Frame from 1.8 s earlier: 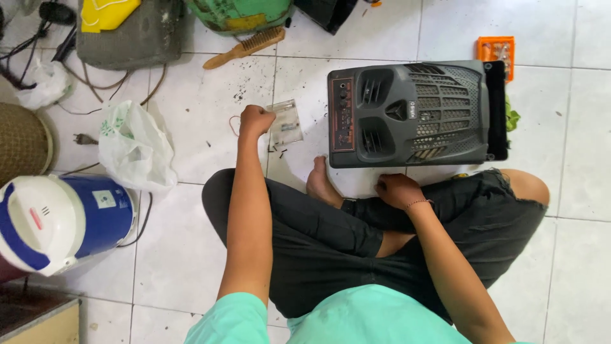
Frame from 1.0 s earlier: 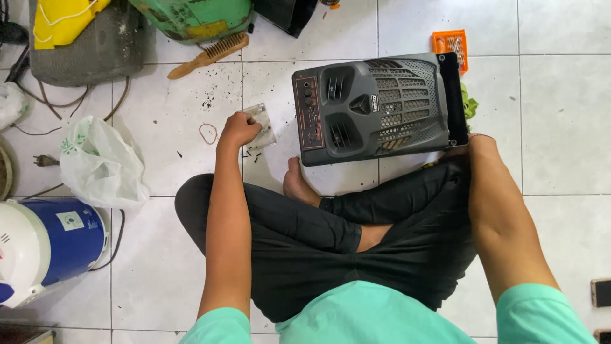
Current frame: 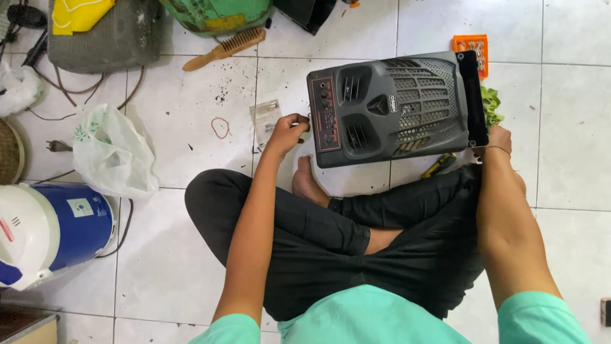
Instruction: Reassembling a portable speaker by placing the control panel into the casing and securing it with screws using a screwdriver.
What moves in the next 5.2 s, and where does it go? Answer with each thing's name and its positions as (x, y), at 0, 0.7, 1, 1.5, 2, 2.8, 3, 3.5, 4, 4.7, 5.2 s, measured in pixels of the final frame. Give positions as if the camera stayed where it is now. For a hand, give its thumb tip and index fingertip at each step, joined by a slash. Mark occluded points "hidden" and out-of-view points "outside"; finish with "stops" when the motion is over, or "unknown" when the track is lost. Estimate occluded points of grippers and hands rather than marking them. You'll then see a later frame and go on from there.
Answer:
black-handled screwdriver: hidden (545, 143) (483, 141) (378, 175) (367, 158) (376, 149) (376, 150) (362, 157) (359, 152) stops
small screw: (307, 118) (309, 115) (321, 129) (361, 159) (352, 152) (342, 142) hidden hidden hidden hidden hidden
left hand: (306, 125)/(311, 125) (303, 120)/(307, 120) (316, 132)/(319, 128) (362, 157)/(359, 156) (317, 119)/(310, 108) (326, 124)/(315, 107) (326, 123)/(314, 106) (345, 117)/(314, 95) stops
right hand: (489, 131)/(484, 139) (561, 138)/(572, 136) (493, 139)/(485, 134) (360, 158)/(363, 156) (356, 152)/(354, 147) (363, 153)/(345, 144) (363, 156)/(349, 144) (359, 156)/(349, 144) (351, 151)/(348, 143) (347, 147)/(349, 141) (349, 146)/(347, 142)

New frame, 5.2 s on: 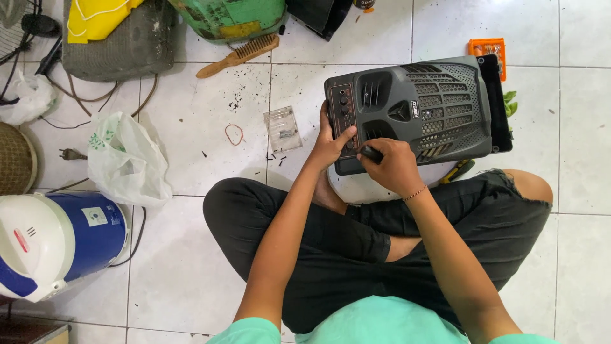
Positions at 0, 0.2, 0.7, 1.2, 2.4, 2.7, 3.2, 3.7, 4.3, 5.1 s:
black-handled screwdriver: (374, 156) (373, 155) (374, 155) (374, 155) (393, 129) (381, 129) (382, 128) (376, 132) (379, 150) (378, 152)
right hand: (363, 152)/(362, 148) (363, 154)/(361, 147) (361, 153)/(361, 148) (362, 154)/(362, 150) (386, 133)/(387, 118) (375, 133)/(375, 121) (374, 133)/(373, 120) (367, 136)/(368, 123) (361, 144)/(361, 130) (365, 144)/(361, 134)

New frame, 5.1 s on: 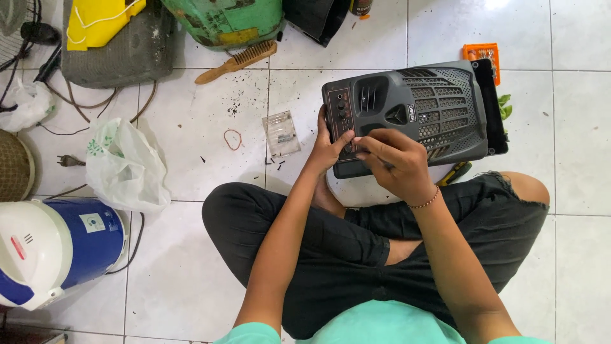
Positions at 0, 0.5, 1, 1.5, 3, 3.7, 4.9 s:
black-handled screwdriver: (376, 156) (379, 154) (374, 151) (371, 150) (375, 152) (382, 144) (372, 155)
right hand: (363, 148)/(359, 139) (371, 145)/(358, 132) (366, 143)/(360, 132) (359, 142)/(359, 131) (365, 147)/(360, 129) (365, 141)/(373, 128) (360, 153)/(353, 139)

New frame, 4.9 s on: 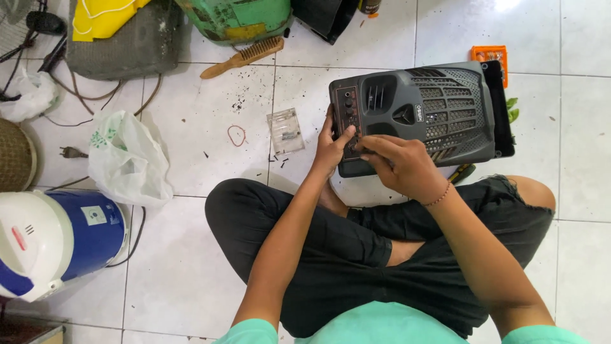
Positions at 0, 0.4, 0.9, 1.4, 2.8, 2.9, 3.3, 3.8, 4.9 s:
black-handled screwdriver: (377, 156) (363, 150) (378, 150) (387, 147) (378, 146) (372, 146) (374, 147) (403, 139) (392, 142)
left hand: (356, 125)/(332, 102) (354, 127)/(330, 105) (355, 126)/(332, 103) (357, 125)/(333, 102) (356, 126)/(332, 104) (356, 127)/(332, 106) (357, 125)/(333, 103) (360, 132)/(332, 101) (347, 145)/(329, 121)
right hand: (366, 153)/(359, 140) (354, 151)/(349, 131) (363, 149)/(365, 135) (376, 142)/(372, 129) (361, 146)/(367, 128) (363, 148)/(357, 127) (370, 145)/(362, 133) (401, 131)/(415, 127) (389, 138)/(396, 130)

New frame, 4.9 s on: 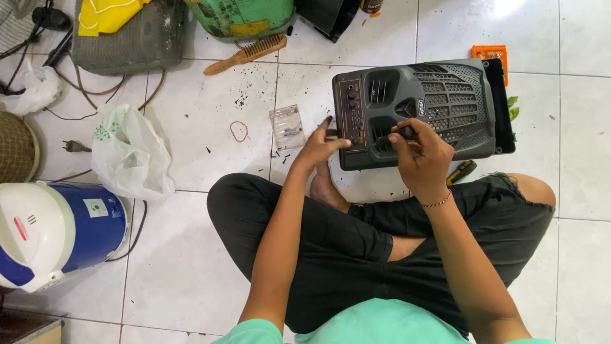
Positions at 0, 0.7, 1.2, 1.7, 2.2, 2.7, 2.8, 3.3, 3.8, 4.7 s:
black-handled screwdriver: (397, 136) (382, 137) (377, 136) (380, 138) (407, 149) (390, 206) (389, 205) (390, 205) (394, 206) (397, 151)
left hand: (350, 141)/(333, 117) (354, 148)/(340, 134) (355, 146)/(341, 134) (354, 147)/(342, 136) (314, 124)/(300, 120) (281, 141)/(276, 132) (279, 141)/(277, 136) (277, 142)/(276, 140) (286, 132)/(279, 128) (374, 131)/(374, 133)
right hand: (394, 131)/(401, 124) (375, 134)/(364, 118) (363, 136)/(369, 123) (373, 137)/(368, 123) (431, 133)/(428, 121) (401, 185)/(395, 181) (402, 184)/(396, 181) (404, 184)/(398, 180) (409, 182)/(400, 178) (381, 139)/(381, 137)

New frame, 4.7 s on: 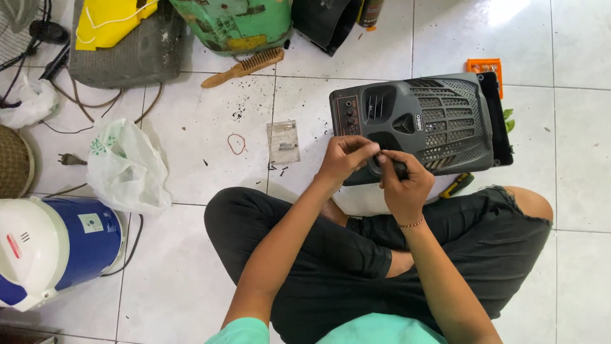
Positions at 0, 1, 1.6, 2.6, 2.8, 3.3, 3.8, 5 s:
black-handled screwdriver: (398, 168) (366, 93) (375, 88) (374, 100) stops
small screw: (379, 151) (336, 97) hidden hidden hidden hidden hidden hidden
left hand: (375, 148)/(375, 150) (345, 118)/(331, 97) (358, 119)/(331, 96) stops
right hand: (382, 156)/(382, 154) (346, 97)/(342, 94) (339, 102)/(340, 96) stops

